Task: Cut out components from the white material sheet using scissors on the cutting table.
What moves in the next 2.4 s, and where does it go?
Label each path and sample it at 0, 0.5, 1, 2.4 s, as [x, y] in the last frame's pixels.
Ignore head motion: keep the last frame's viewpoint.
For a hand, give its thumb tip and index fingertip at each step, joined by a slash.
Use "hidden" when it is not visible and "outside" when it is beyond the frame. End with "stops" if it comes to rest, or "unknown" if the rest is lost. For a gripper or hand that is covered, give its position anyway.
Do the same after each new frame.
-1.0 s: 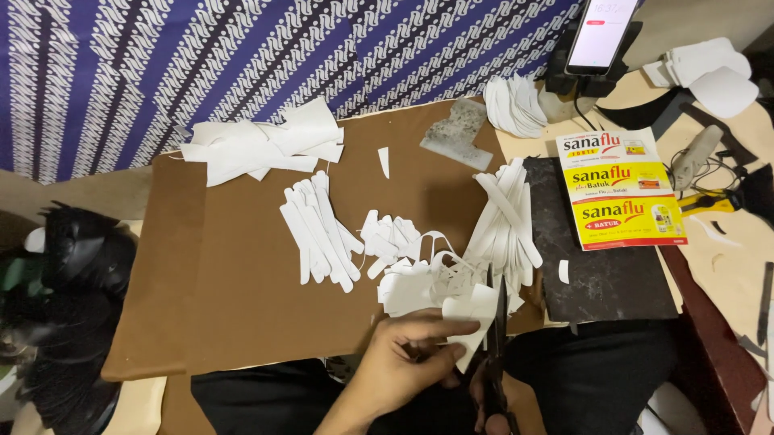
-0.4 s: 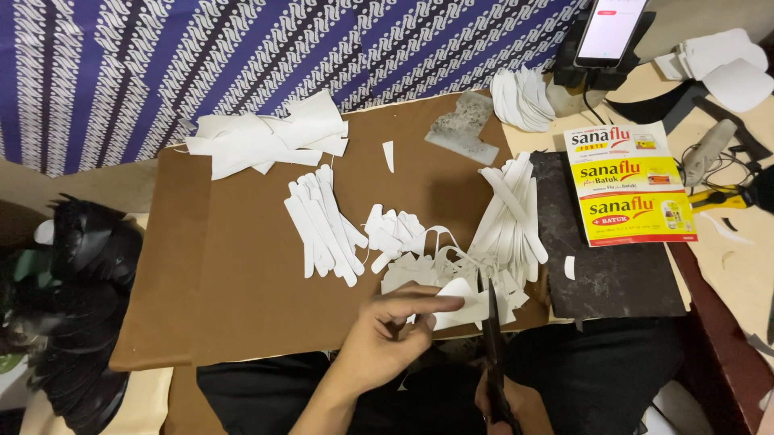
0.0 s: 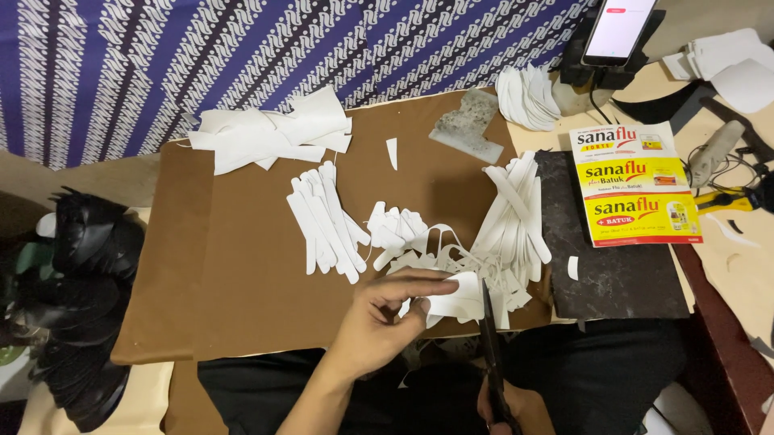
small white material piece: [460, 297] [464, 286] [474, 286] [473, 285]
left hand: [426, 304]/[454, 288] [431, 280]/[425, 268] [482, 307]/[473, 287] [467, 306]/[464, 277]
right hand: [486, 372]/[487, 415] [471, 392]/[483, 417] [479, 370]/[461, 399] [477, 382]/[479, 400]

